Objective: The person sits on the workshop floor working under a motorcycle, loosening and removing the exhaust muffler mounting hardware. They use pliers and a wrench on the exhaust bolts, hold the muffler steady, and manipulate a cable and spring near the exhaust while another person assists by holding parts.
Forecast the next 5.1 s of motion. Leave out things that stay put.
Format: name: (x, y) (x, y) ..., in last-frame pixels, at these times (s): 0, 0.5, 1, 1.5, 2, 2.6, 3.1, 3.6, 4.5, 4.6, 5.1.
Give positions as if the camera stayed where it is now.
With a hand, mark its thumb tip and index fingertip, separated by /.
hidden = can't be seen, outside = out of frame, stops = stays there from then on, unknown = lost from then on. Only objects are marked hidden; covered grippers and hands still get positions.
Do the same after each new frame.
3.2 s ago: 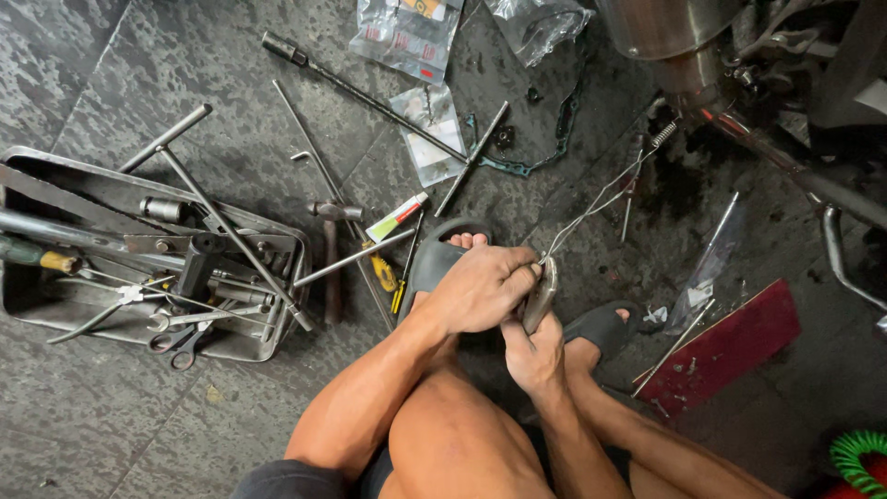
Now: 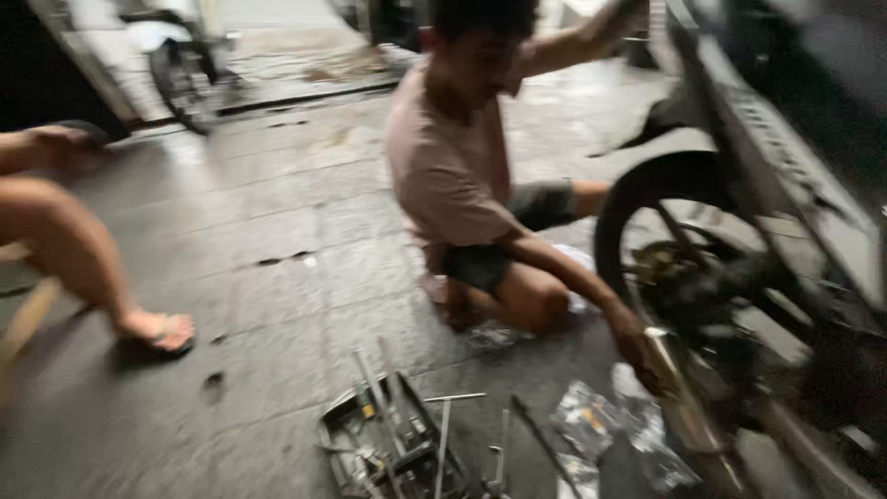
silver locking pliers: hidden hidden hidden outside outside (589, 478) (594, 465) (589, 472) (594, 465) stops
twisted wire loop with small spring: hidden hidden hidden outside outside (656, 498) (663, 490) (656, 492) (657, 486) stops

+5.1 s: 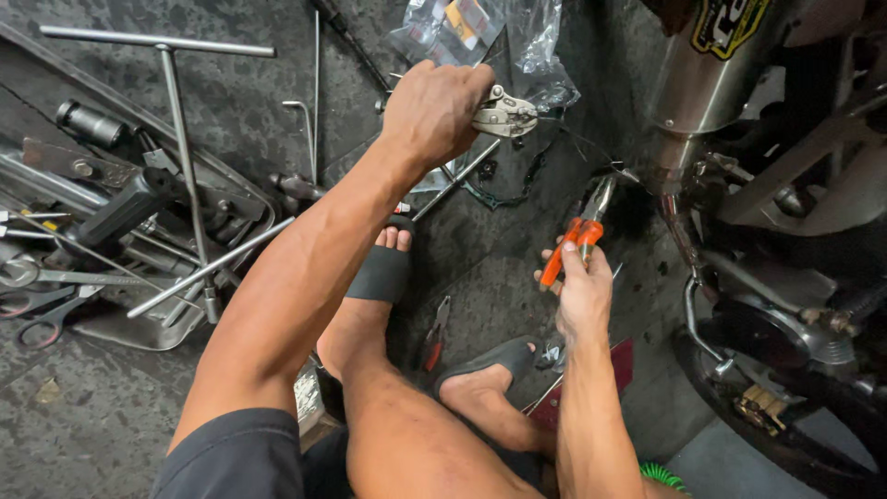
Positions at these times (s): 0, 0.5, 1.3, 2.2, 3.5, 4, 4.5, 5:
silver locking pliers: (500, 114) (502, 114) (503, 115) (511, 98) hidden hidden hidden hidden
orange-handled pliers: (582, 231) (592, 225) (590, 224) (588, 217) (573, 207) (565, 193) (602, 210) (625, 228)
left hand: (473, 114)/(475, 96) (481, 109)/(477, 96) (478, 106)/(477, 95) (492, 79)/(490, 74) (609, 163)/(569, 95) outside outside unknown
right hand: (570, 244)/(566, 237) (577, 237)/(575, 230) (578, 233)/(572, 229) (557, 239)/(564, 225) (540, 228)/(546, 218) (532, 209)/(542, 189) (569, 237)/(581, 205) (584, 237)/(581, 220)

